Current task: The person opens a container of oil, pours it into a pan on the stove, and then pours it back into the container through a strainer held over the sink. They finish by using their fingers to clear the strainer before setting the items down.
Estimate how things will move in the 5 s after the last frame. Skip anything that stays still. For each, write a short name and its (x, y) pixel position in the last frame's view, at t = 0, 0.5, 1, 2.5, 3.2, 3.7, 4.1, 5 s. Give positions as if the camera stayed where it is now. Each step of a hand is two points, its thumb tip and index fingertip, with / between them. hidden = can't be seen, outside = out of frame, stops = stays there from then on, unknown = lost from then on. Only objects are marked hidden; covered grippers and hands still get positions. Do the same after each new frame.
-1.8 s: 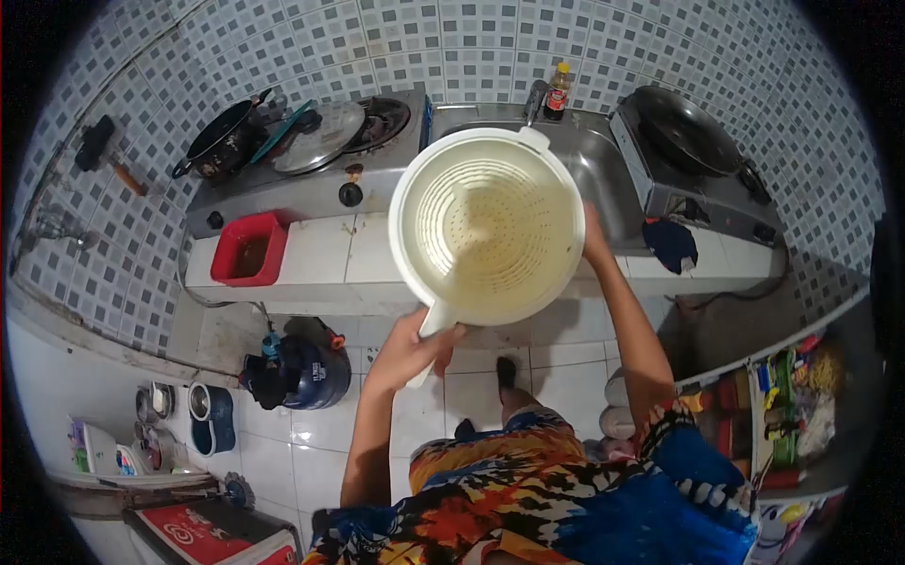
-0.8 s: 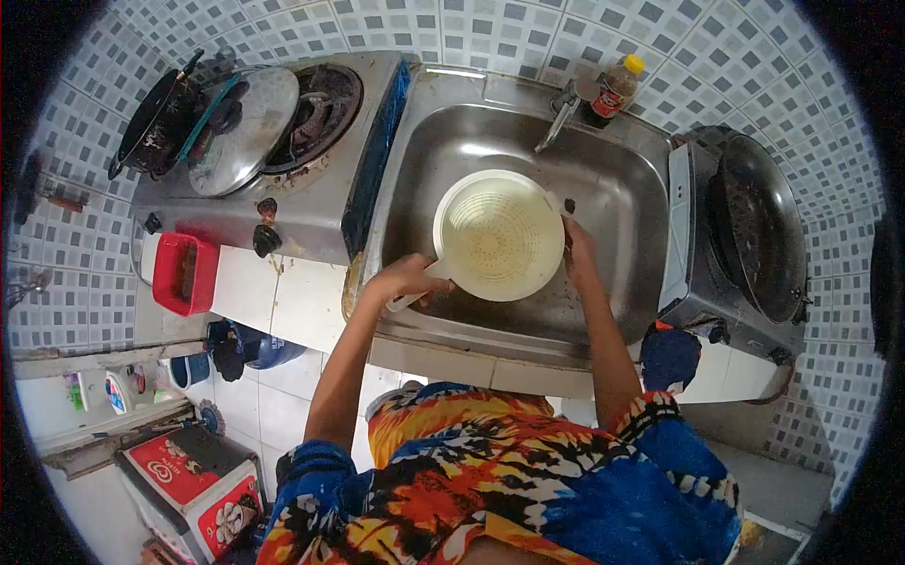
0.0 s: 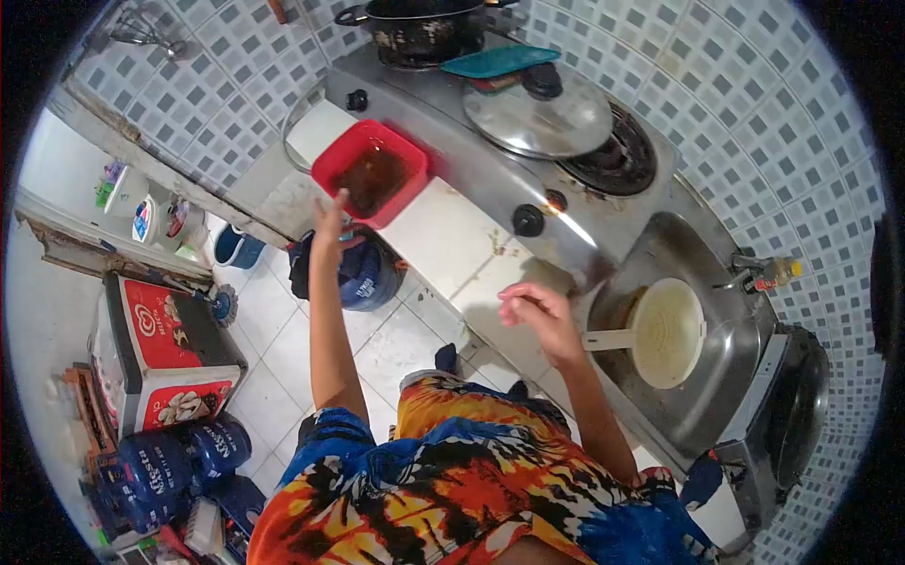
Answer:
red plastic container: (371, 174) (373, 196) (402, 216) (715, 382) (715, 374) (693, 350) (690, 351) (702, 350)
left hand: (346, 192)/(324, 197) (331, 224)/(328, 202) (352, 241)/(333, 204) (726, 323)/(720, 316) (723, 312)/(716, 312) (699, 288)/(687, 301) stops
right hand: (515, 301)/(503, 297) (390, 227)/(430, 212) (437, 258)/(455, 231) (731, 419)/(747, 404) (736, 399)/(759, 379) (698, 403)/(727, 362) (694, 407)/(722, 367) (706, 410)/(734, 370)

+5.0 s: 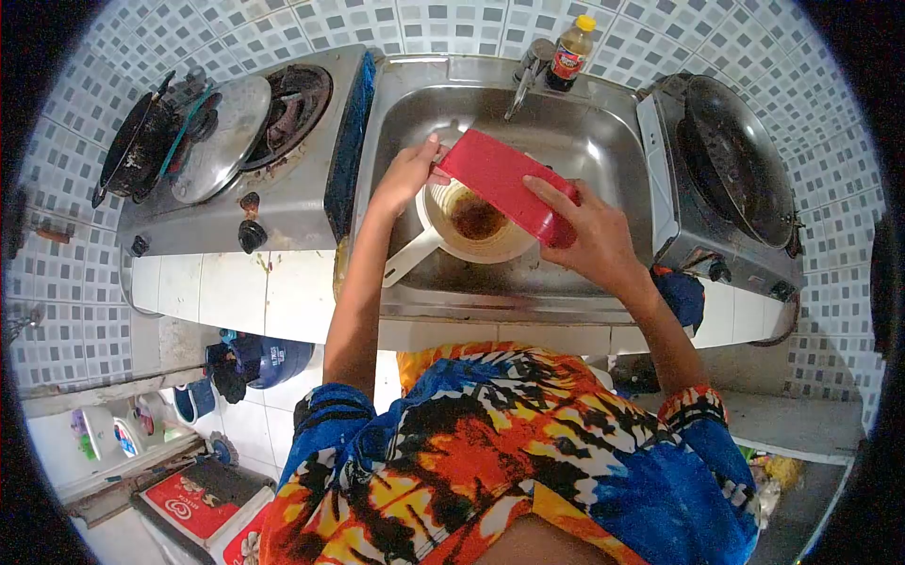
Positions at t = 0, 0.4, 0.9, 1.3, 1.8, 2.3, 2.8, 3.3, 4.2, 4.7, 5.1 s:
cream plastic strainer with handle: (477, 215) (477, 215) (477, 215) (477, 215) (477, 215) (477, 215) (477, 215) (477, 215) (479, 206) (481, 185) (478, 177)
red plastic container: (508, 186) (505, 185) (504, 182) (504, 178) (500, 179) (498, 182) (500, 184) (498, 187) (514, 173) (536, 158) (537, 155)
left hand: (434, 132)/(451, 157) (433, 130)/(449, 156) (431, 130)/(446, 152) (426, 122)/(440, 142) (423, 123)/(436, 145) (420, 129)/(437, 149) (413, 136)/(429, 143) (413, 144)/(429, 154) (438, 207)/(419, 232) (435, 182)/(416, 212) (429, 175)/(407, 211)
right hand: (552, 247)/(532, 179) (546, 247)/(530, 177) (548, 245)/(529, 174) (562, 245)/(535, 172) (552, 247)/(529, 173) (557, 249)/(528, 176) (544, 238)/(526, 173) (542, 232)/(530, 170) (564, 212)/(558, 147) (600, 180)/(603, 106) (609, 177)/(613, 98)

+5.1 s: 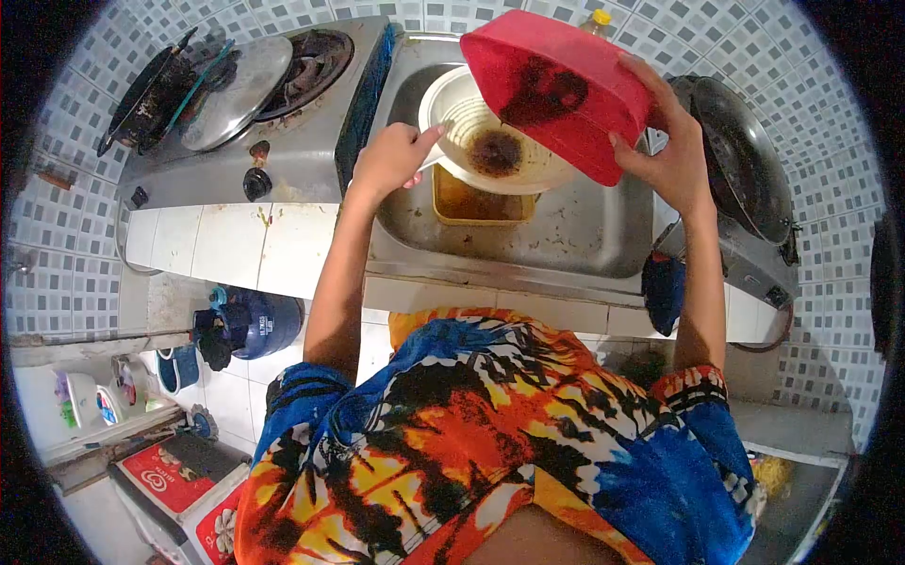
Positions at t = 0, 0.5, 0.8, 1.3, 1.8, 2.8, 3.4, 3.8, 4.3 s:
cream plastic strainer with handle: (489, 140) (489, 143) (488, 144) (489, 147) (493, 148) (488, 163) (494, 166) (507, 164) (499, 162)
red plastic container: (556, 95) (554, 100) (551, 106) (552, 107) (614, 109) (563, 114) (606, 157) (603, 164) (603, 164)
left hand: (443, 130)/(418, 165) (438, 134)/(413, 169) (441, 136)/(417, 170) (440, 142)/(421, 173) (437, 162)/(422, 197) (441, 171)/(425, 195) (441, 177)/(425, 201) (450, 170)/(431, 188) (437, 169)/(424, 186)
right hand: (618, 134)/(625, 61) (616, 138)/(619, 67) (614, 141)/(613, 71) (611, 143)/(616, 77) (659, 152)/(688, 124) (595, 172)/(617, 120) (630, 181)/(614, 171) (699, 225)/(688, 216) (751, 222)/(739, 212)

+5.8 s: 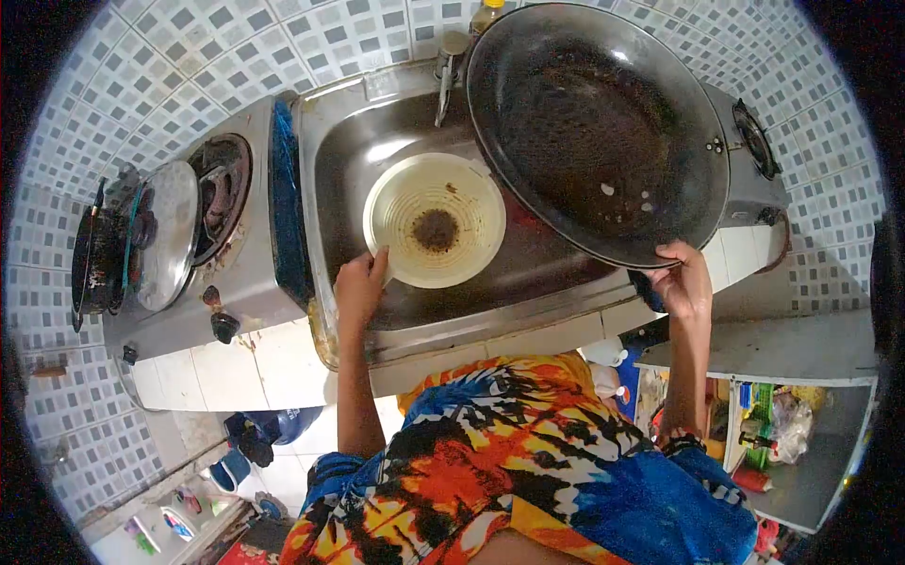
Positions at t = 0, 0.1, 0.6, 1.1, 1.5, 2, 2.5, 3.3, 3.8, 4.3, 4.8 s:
large black wok: (597, 137) (594, 139) (566, 146) (554, 138) (550, 132) (545, 130) (543, 127) (540, 125) (538, 120) (524, 121) (489, 128)
left hand: (385, 248)/(378, 266) (387, 250)/(376, 265) (396, 150)/(393, 139) (397, 144)/(394, 137) (392, 147)/(392, 140) (389, 148)/(390, 141) (387, 148)/(388, 141) (385, 151)/(387, 147) (389, 158)/(389, 150) (388, 172)/(390, 164) (392, 189)/(396, 186)
right hand: (664, 246)/(664, 240) (662, 249)/(663, 245) (642, 249)/(649, 254) (625, 249)/(633, 217) (619, 245)/(631, 211) (612, 243)/(628, 205) (611, 237)/(625, 204) (608, 237)/(623, 203) (604, 235)/(624, 200) (588, 245)/(613, 212) (580, 244)/(600, 215)

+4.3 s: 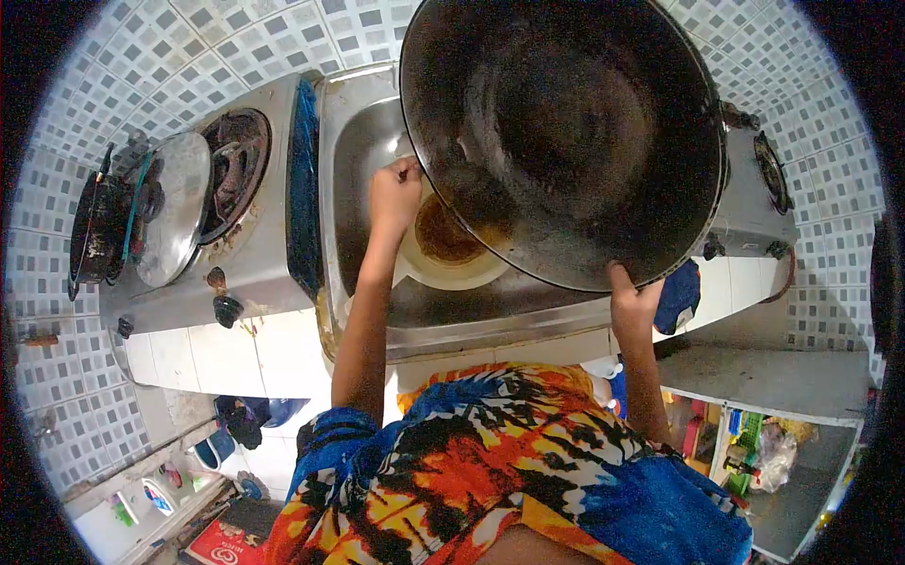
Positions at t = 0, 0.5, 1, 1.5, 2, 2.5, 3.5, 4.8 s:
large black wok: (561, 133) (525, 135) (512, 140) (509, 142) (505, 143) (506, 143) (513, 139) (505, 149)
left hand: (414, 166)/(416, 159) (416, 184)/(419, 181) (414, 187)/(415, 181) (414, 188)/(419, 181) (414, 189)/(417, 183) (415, 188)/(418, 179) (416, 188)/(416, 182) (417, 188)/(421, 190)
right hand: (610, 266)/(637, 235) (602, 263)/(624, 237) (601, 262)/(624, 234) (604, 266)/(636, 222) (603, 265)/(636, 218) (604, 265)/(633, 219) (600, 261)/(629, 228) (608, 272)/(640, 212)

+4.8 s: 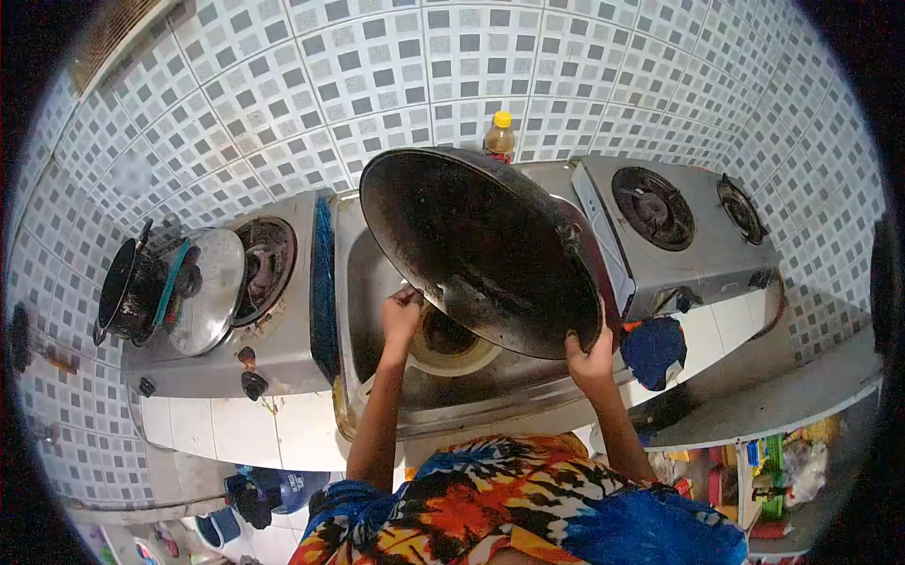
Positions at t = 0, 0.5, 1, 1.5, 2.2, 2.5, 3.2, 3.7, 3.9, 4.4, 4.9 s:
cream plastic strainer with handle: (448, 332) (448, 332) (448, 332) (448, 332) (448, 332) (448, 332) (448, 332) (450, 319) (448, 320) (444, 315) (441, 298)
large black wok: (481, 253) (480, 252) (479, 254) (479, 254) (495, 234) (526, 215) (595, 242) (664, 197) stops
left hand: (416, 292)/(420, 293) (418, 291)/(419, 294) (413, 295)/(416, 291) (417, 294)/(421, 290) (414, 288)/(418, 288) (405, 270)/(406, 271) (398, 300)/(398, 291) (405, 345)/(397, 353) (404, 344)/(394, 355) (390, 338)/(380, 352) (375, 322)/(367, 350)
right hand: (573, 338)/(590, 282) (573, 338)/(591, 282) (571, 339)/(589, 285) (572, 338)/(589, 284) (578, 329)/(595, 286) (588, 323)/(601, 296) (652, 335)/(656, 339) (694, 258)/(689, 261) (695, 252)/(691, 254) (696, 244)/(683, 241) (699, 261)/(683, 262)

